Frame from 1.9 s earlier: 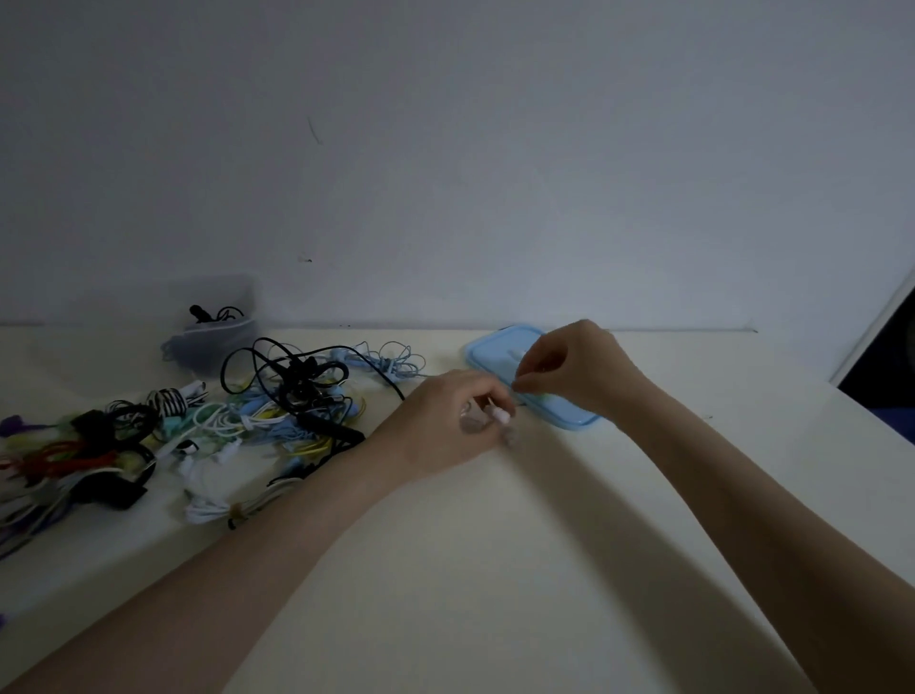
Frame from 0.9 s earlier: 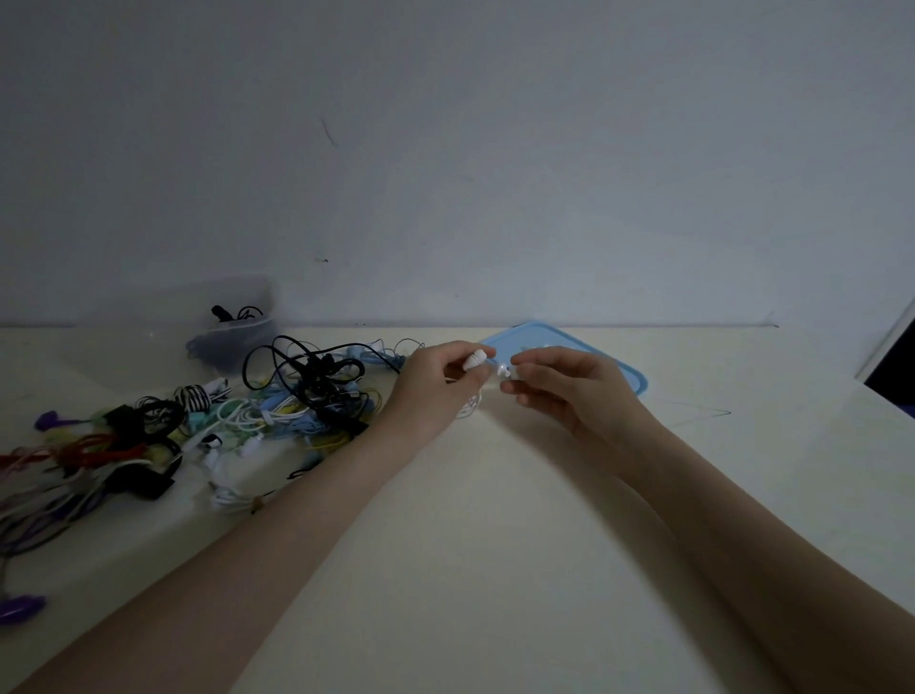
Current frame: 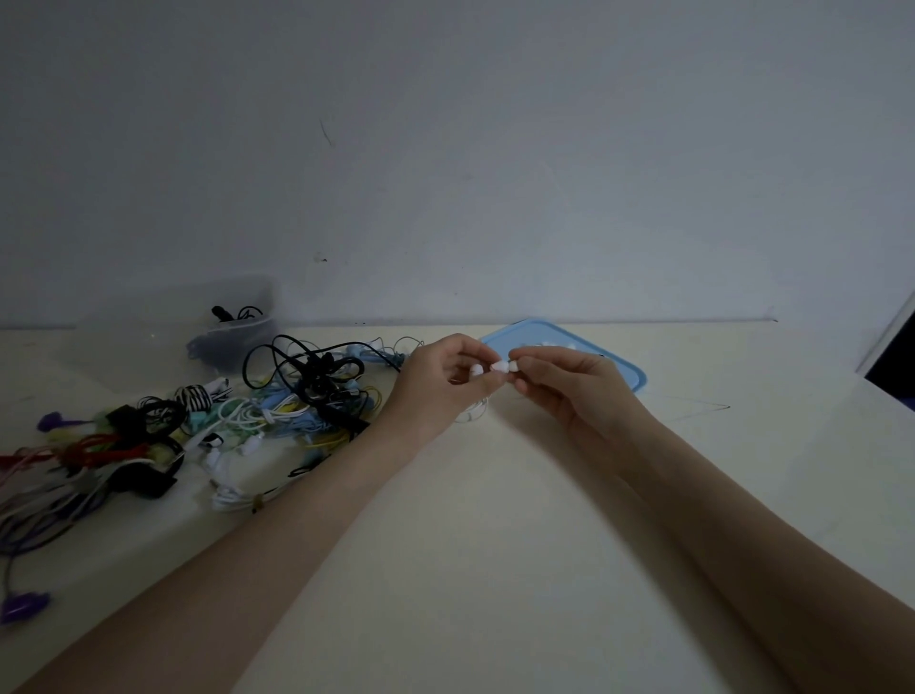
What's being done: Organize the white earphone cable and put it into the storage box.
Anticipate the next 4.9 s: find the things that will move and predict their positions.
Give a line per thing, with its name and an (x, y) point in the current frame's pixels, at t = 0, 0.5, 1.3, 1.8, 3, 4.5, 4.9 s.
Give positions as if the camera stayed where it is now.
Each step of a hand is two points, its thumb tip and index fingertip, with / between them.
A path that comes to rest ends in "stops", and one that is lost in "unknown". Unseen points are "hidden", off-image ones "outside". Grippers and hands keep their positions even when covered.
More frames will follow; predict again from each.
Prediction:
white earphones: (482, 386) (484, 389) (472, 398) (458, 407) (177, 223) hidden (224, 317)
white earphones: (236, 494) (236, 494) (236, 494) (236, 494) (236, 494) (219, 300) (397, 341)
left hand: (505, 373)/(502, 364) (510, 369)/(507, 363) (506, 363)/(501, 358) (484, 355)/(469, 358) (184, 263)/(179, 241) (247, 265)/(273, 291) (409, 314)/(396, 291)
right hand: (520, 365)/(511, 356) (524, 362)/(509, 360) (501, 367)/(486, 360) (504, 367)/(498, 365) (187, 199)/(185, 203) (274, 296)/(256, 341) (447, 377)/(440, 388)

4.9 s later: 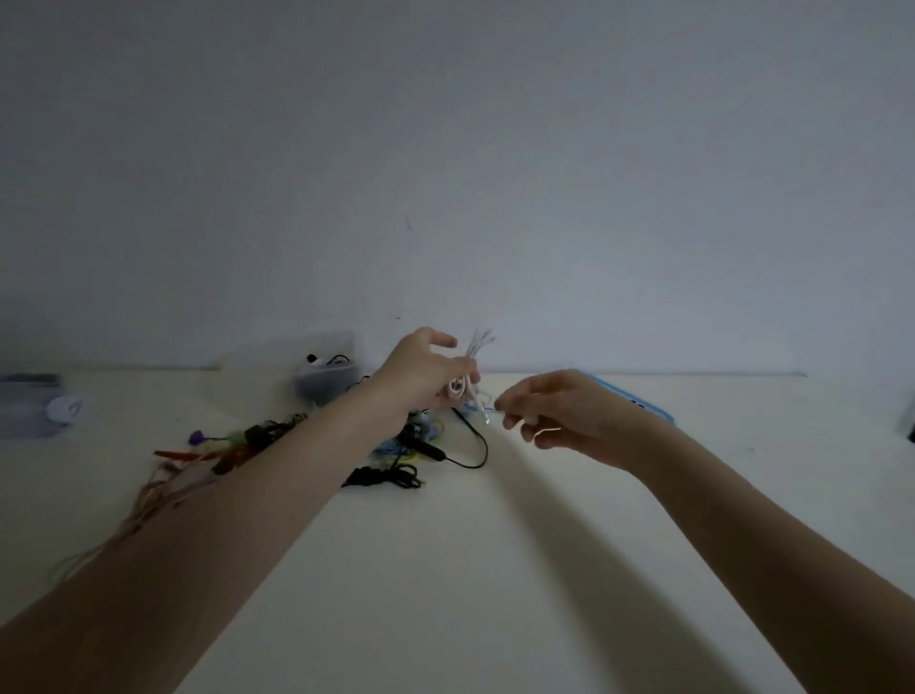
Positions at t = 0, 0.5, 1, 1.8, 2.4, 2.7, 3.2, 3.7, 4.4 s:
white earphones: (467, 378) (522, 424) (555, 434) (536, 424) (535, 424) (535, 427) (535, 425) (536, 423) (528, 432)
white ear tip: hidden hidden hidden hidden (543, 417) (549, 412) (550, 409) (552, 406) (552, 400)
left hand: (475, 359)/(464, 342) (524, 414)/(516, 390) (571, 446)/(578, 429) (545, 429)/(552, 410) (534, 419)/(549, 401) (541, 422)/(545, 411) (543, 414)/(539, 401) (550, 411)/(545, 404) (548, 401)/(543, 399)
right hand: (503, 409)/(498, 416) (593, 400)/(586, 405) (610, 396)/(604, 398) (550, 410)/(559, 413) (548, 416)/(546, 420) (547, 418)/(548, 411) (554, 411)/(548, 403) (557, 405)/(550, 402) (557, 401)/(543, 400)

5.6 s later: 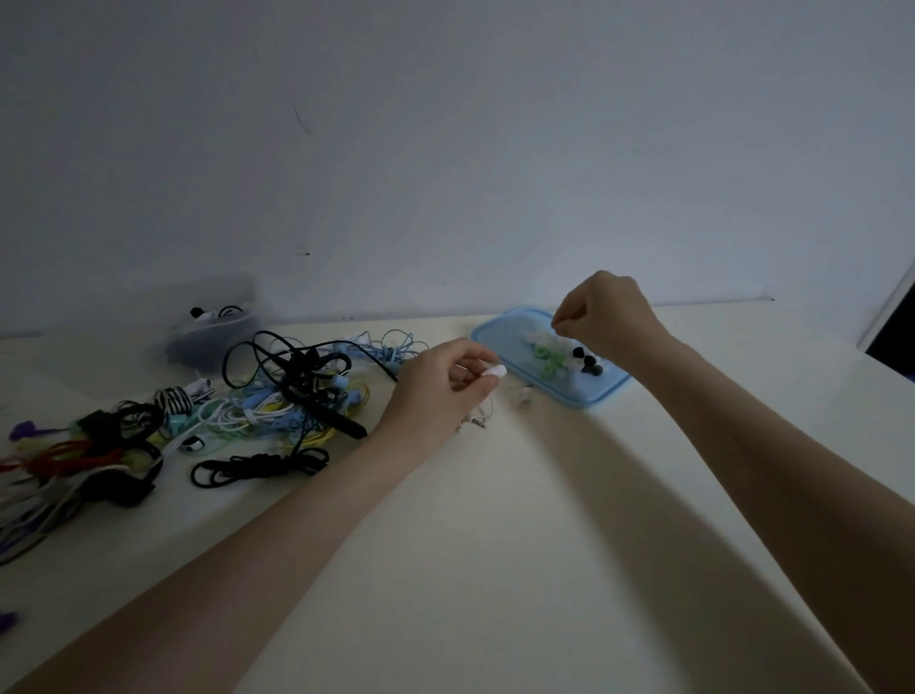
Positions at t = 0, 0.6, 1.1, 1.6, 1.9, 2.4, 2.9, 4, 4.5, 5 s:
white earphones: (485, 395) (500, 390) (500, 385) (511, 389) (452, 403) stops
left hand: (499, 370)/(501, 360) (511, 381)/(502, 381) (512, 381)/(498, 378) (525, 378)/(520, 363) (481, 362)/(467, 346) (486, 366)/(484, 354) (487, 365)/(487, 351) (493, 366)/(493, 355) stops
right hand: (572, 316)/(556, 320) (536, 333)/(539, 326) (544, 320)/(536, 311) (543, 344)/(513, 341) (506, 354)/(504, 343) (501, 363)/(496, 364) (506, 361)/(494, 356) (512, 359)/(502, 362) (512, 359)/(504, 365) (512, 356)/(496, 355)

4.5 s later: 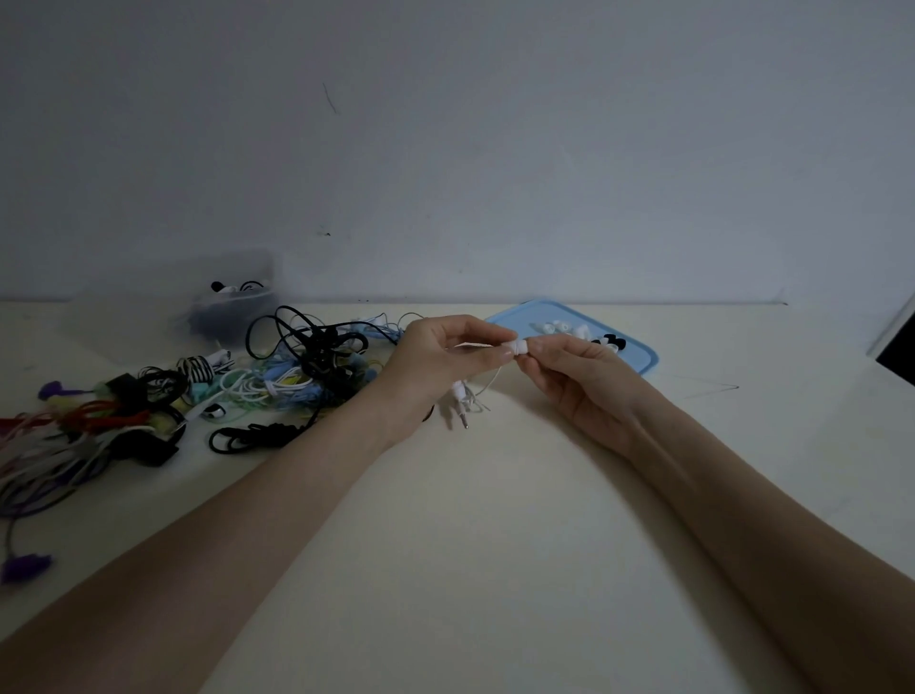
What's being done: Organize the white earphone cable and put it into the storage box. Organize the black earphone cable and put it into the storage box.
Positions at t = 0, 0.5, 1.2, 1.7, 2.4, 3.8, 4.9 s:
white earphones: (472, 388) (471, 389) (442, 382) (394, 292) hidden (227, 289) (227, 289)
black earphones: (259, 436) (259, 436) (259, 436) (259, 436) (259, 436) (482, 349) (509, 385)
left hand: (513, 353)/(515, 342) (509, 347)/(512, 340) (430, 358)/(458, 360) (389, 298)/(399, 266) (214, 252)/(235, 241) (451, 310)/(457, 311) (540, 353)/(547, 335)
right hand: (527, 346)/(520, 350) (527, 344)/(512, 341) (428, 401)/(440, 355) (388, 251)/(361, 243) (290, 242)/(251, 243) (519, 356)/(517, 364) (608, 320)/(593, 326)

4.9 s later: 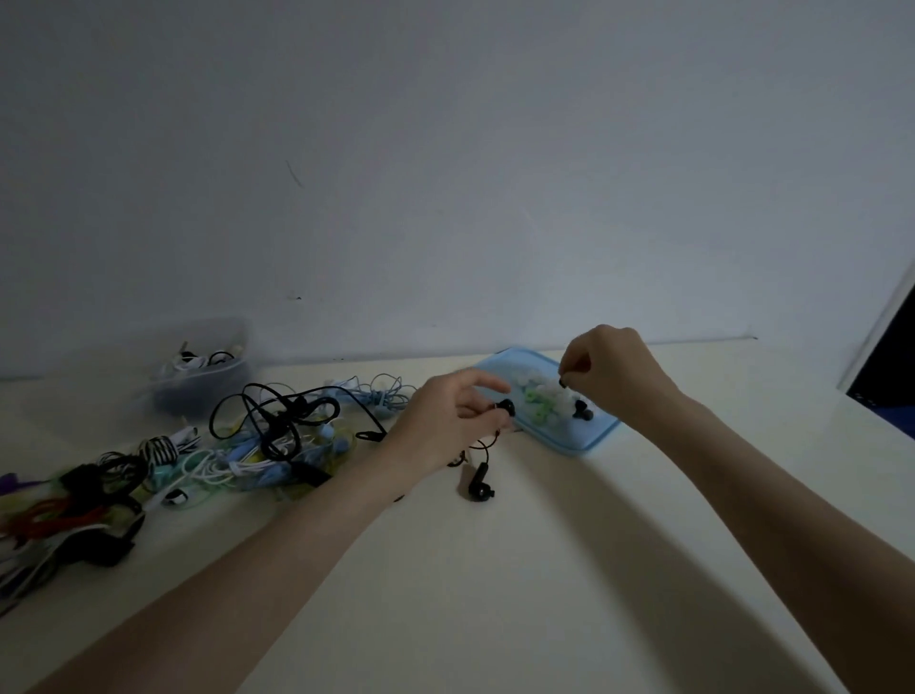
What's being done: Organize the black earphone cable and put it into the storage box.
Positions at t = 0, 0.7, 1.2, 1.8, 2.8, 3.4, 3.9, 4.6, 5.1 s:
black earphones: (478, 452) (471, 449) (466, 450) (462, 452) (453, 456) (476, 462) (467, 448) (453, 447) (441, 449)
black ear tip: (563, 382) (498, 397) (495, 399) (494, 399) (494, 395) (491, 414) (470, 405) hidden hidden
black ear tip: hidden hidden hidden hidden hidden hidden (578, 408) (527, 411) (485, 414)
left hand: (511, 413)/(515, 394) (491, 407)/(498, 391) (490, 408)/(488, 393) (484, 410)/(488, 393) (479, 409)/(486, 390) (491, 424)/(501, 398) (470, 419)/(478, 385) (463, 454)/(480, 441) (475, 421)/(478, 399)
right hand: (578, 371)/(564, 377) (505, 388)/(497, 389) (500, 395)/(494, 398) (500, 401)/(489, 397) (500, 394)/(486, 393) (592, 397)/(580, 399) (583, 386)/(566, 379) (486, 437)/(479, 433) (489, 419)/(485, 412)

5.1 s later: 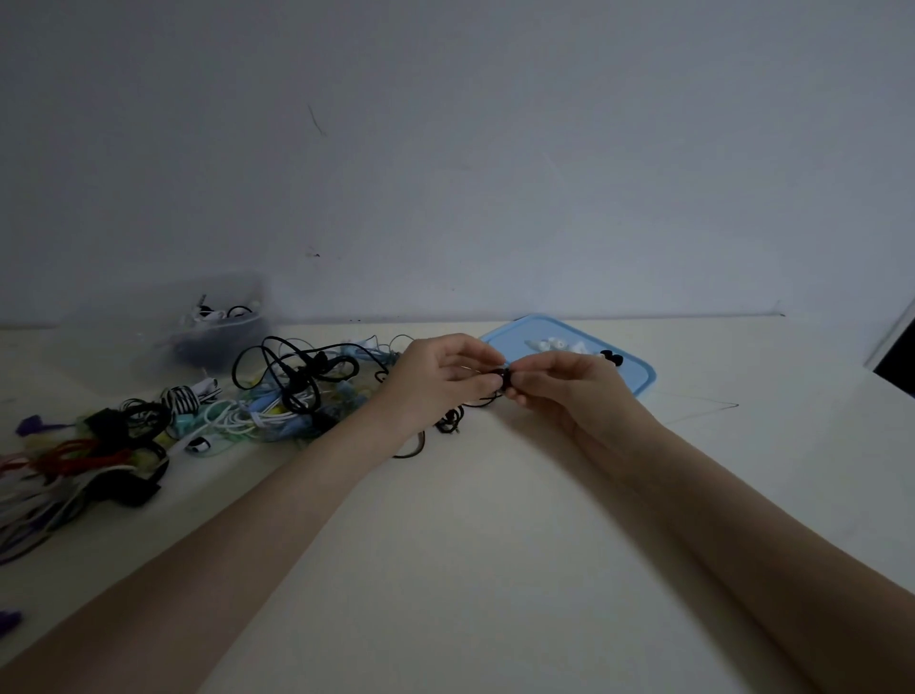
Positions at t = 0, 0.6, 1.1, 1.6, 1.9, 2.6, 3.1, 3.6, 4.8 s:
black earphones: (466, 408) (469, 406) (467, 405) (478, 399) (521, 379) (519, 387) (493, 394) (491, 395) (480, 399)
black ear tip: (510, 376) (511, 369) (512, 368) (519, 357) (604, 372) (611, 408) (611, 408) hidden hidden
black ear tip: hidden hidden hidden hidden hidden (601, 377) (554, 340) (523, 360) (515, 363)
left hand: (498, 383)/(502, 362) (500, 379)/(503, 361) (495, 380)/(504, 356) (502, 371)/(508, 356) (525, 386)/(534, 373) (521, 396)/(530, 381) (507, 369)/(513, 357) (504, 369)/(512, 354) (496, 370)/(506, 348)
right hand: (513, 382)/(509, 375) (518, 372)/(515, 363) (519, 372)/(507, 366) (524, 360)/(520, 359) (599, 361)/(595, 359) (615, 364)/(598, 368) (562, 346)/(560, 347) (532, 365)/(524, 354) (522, 367)/(516, 359)

